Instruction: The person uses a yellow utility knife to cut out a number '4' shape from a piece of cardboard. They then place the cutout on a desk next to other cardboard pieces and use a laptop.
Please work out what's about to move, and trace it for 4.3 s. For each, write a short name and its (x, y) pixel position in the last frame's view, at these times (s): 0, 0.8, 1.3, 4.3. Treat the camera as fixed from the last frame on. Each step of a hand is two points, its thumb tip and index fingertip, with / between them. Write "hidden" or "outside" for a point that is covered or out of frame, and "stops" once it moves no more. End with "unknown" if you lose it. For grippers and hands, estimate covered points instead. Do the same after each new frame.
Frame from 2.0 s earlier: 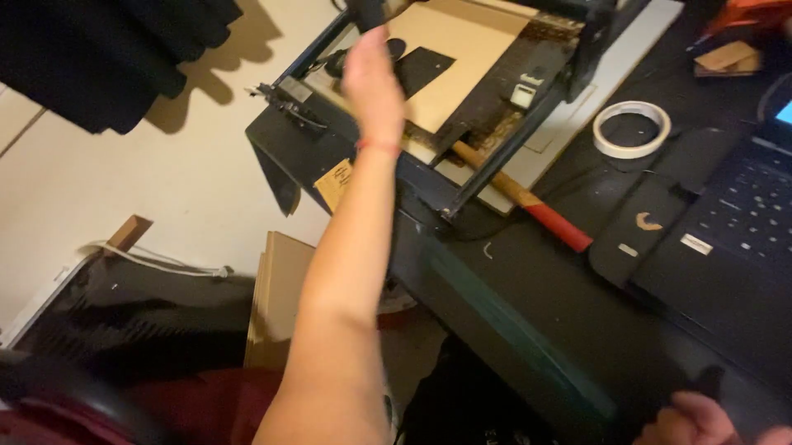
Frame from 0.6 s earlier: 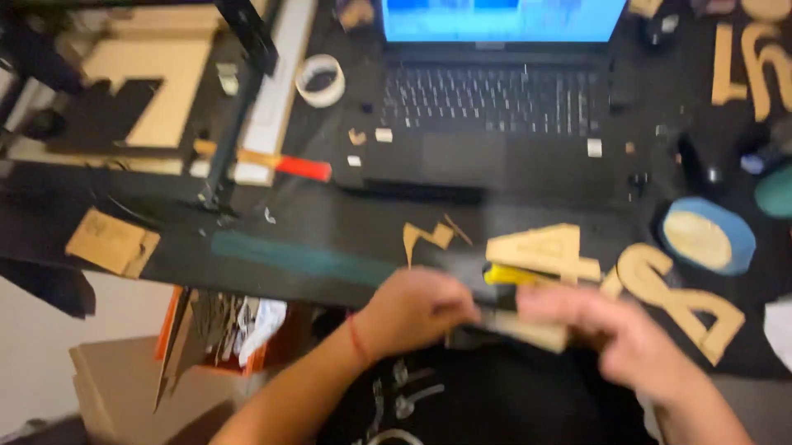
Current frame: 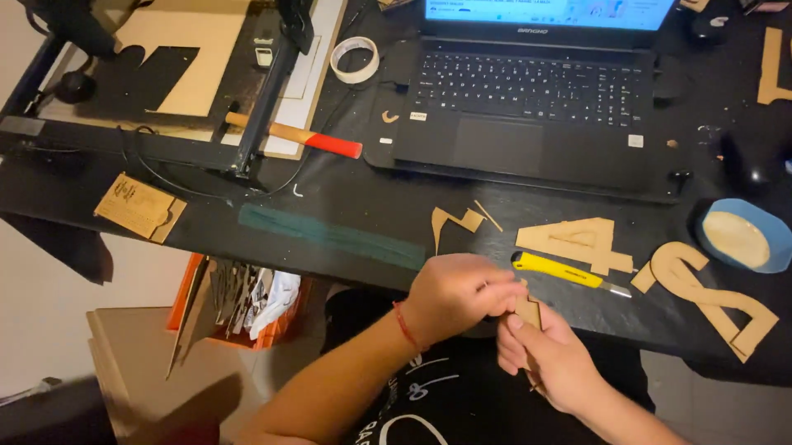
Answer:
large tapered cardboard offcut: (528, 316) (577, 297) (576, 327) hidden
left hand: (517, 285)/(483, 299) (515, 239)/(520, 205) (470, 223)/(470, 215) (467, 285)/(472, 283)
right hand: (507, 319)/(511, 333) (595, 266)/(562, 252) (586, 321)/(549, 289) outside

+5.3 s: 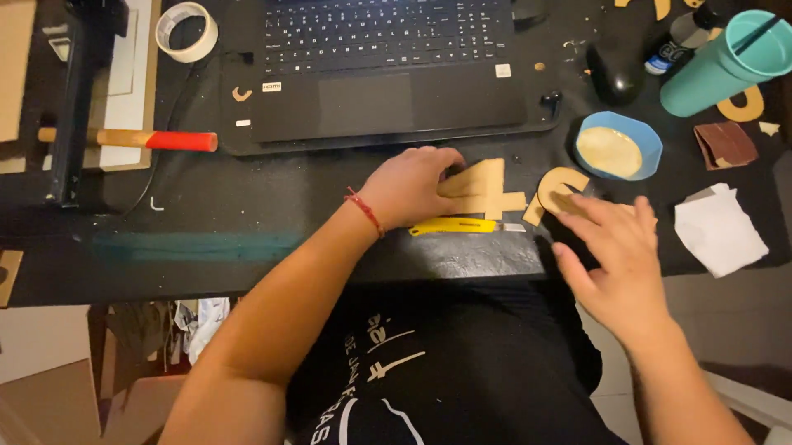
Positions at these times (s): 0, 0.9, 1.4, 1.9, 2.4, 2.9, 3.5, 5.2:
cardboard number 4 cutout: (480, 190) (477, 179) (477, 180) (475, 178) (472, 175) (440, 92) (461, 153) (475, 167)
small cardboard triangle: (468, 184) (469, 177) (468, 180) (463, 177) (450, 187) (437, 196) (526, 185) hidden
left hand: (457, 205)/(460, 175) (463, 170)/(460, 177) (460, 171)/(461, 177) (452, 176)/(460, 168) (430, 175)/(448, 152) (381, 116)/(394, 88) (428, 158)/(441, 145) (432, 178)/(439, 169)
right hand: (559, 246)/(562, 217) (484, 187)/(483, 182) (483, 187)/(484, 186) (478, 183)/(476, 158) (488, 175)/(489, 145) (483, 178)/(479, 166) (543, 195)/(549, 201) unknown

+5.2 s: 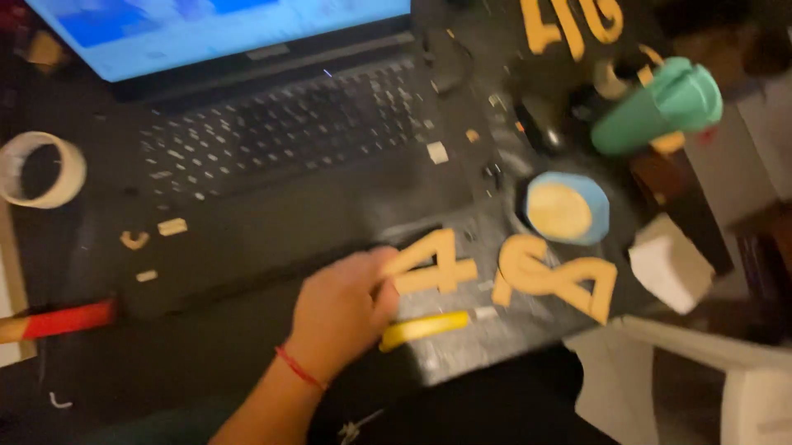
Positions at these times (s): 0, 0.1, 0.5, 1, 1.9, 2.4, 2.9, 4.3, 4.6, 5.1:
cardboard number 4 cutout: (433, 265) (436, 268) (439, 281) (435, 287) (432, 289) (434, 292) (426, 275) (434, 306) (430, 312) (428, 311)
blue bowl of glue: (566, 208) (566, 208) (566, 208) (566, 208) (566, 208) (566, 208) (566, 208) (614, 227) (630, 224) (630, 224)
black computer mouse: (540, 125) (540, 125) (540, 125) (540, 125) (540, 125) (540, 125) (540, 125) (540, 125) (535, 144) (524, 138)
left hand: (389, 287)/(394, 272) (390, 287)/(394, 259) (387, 295)/(393, 262) (385, 290)/(390, 269) (389, 299)/(383, 299) (402, 304)/(396, 288) (395, 298)/(389, 287) (395, 302)/(396, 290) (385, 300)/(394, 293) (390, 304)/(376, 321)

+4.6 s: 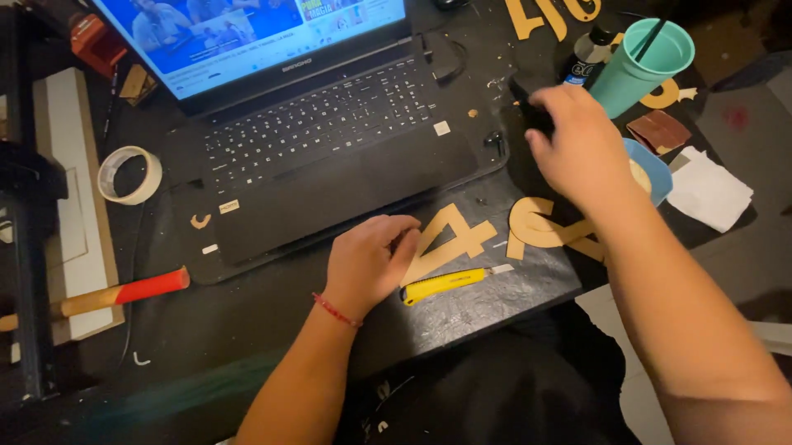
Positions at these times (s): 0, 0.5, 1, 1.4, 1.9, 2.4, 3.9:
black computer mouse: (535, 106) (524, 102) (522, 103) (520, 104) (521, 92) (512, 104) (515, 100)
black wireless earbud: (494, 141) (494, 141) (484, 136) (411, 161) stops
left hand: (410, 235)/(419, 234) (415, 238)/(405, 254) (415, 240)/(423, 252) (418, 245)/(430, 247) (420, 243)/(431, 252) stops
right hand: (536, 138)/(535, 111) (526, 127)/(524, 95) (492, 145)/(482, 133) (433, 134)/(434, 119) (529, 108)/(530, 68) (513, 113)/(520, 80) (520, 106)/(523, 76)

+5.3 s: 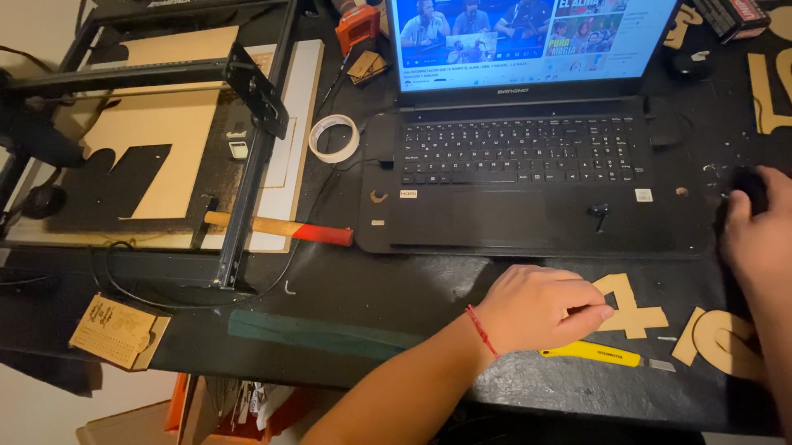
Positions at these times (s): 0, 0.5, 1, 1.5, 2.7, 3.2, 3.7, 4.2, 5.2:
left hand: (604, 306)/(586, 321) (604, 305)/(588, 321) (603, 306)/(584, 320) (601, 307)/(569, 321) (603, 306)/(594, 317) stops
right hand: (740, 194)/(759, 167) (736, 197)/(757, 170) (740, 200)/(760, 174) (744, 203)/(771, 180) (735, 197)/(773, 168) (736, 192)/(736, 207) (734, 189)/(754, 169) (738, 190)/(758, 169) (730, 185)/(719, 197)

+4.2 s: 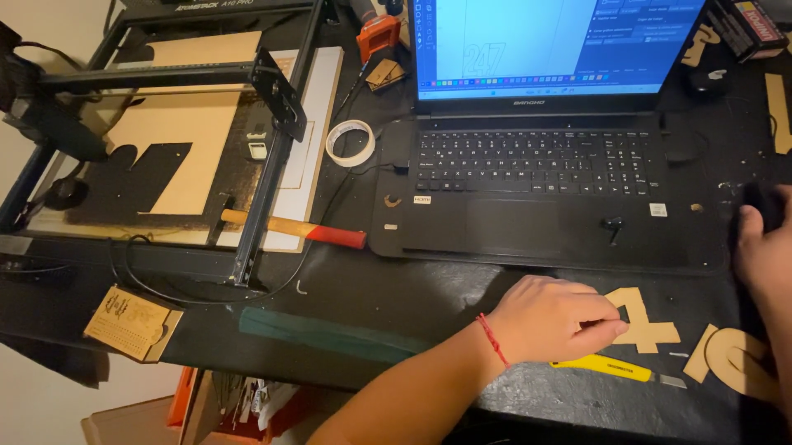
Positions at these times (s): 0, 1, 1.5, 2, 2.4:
black computer mouse: (764, 205) (750, 198) (748, 195) (756, 195) (761, 202)
right hand: (751, 208)/(771, 187) (742, 203)/(731, 215) (731, 215)/(725, 211) (749, 200)/(729, 217) (758, 203)/(747, 216)

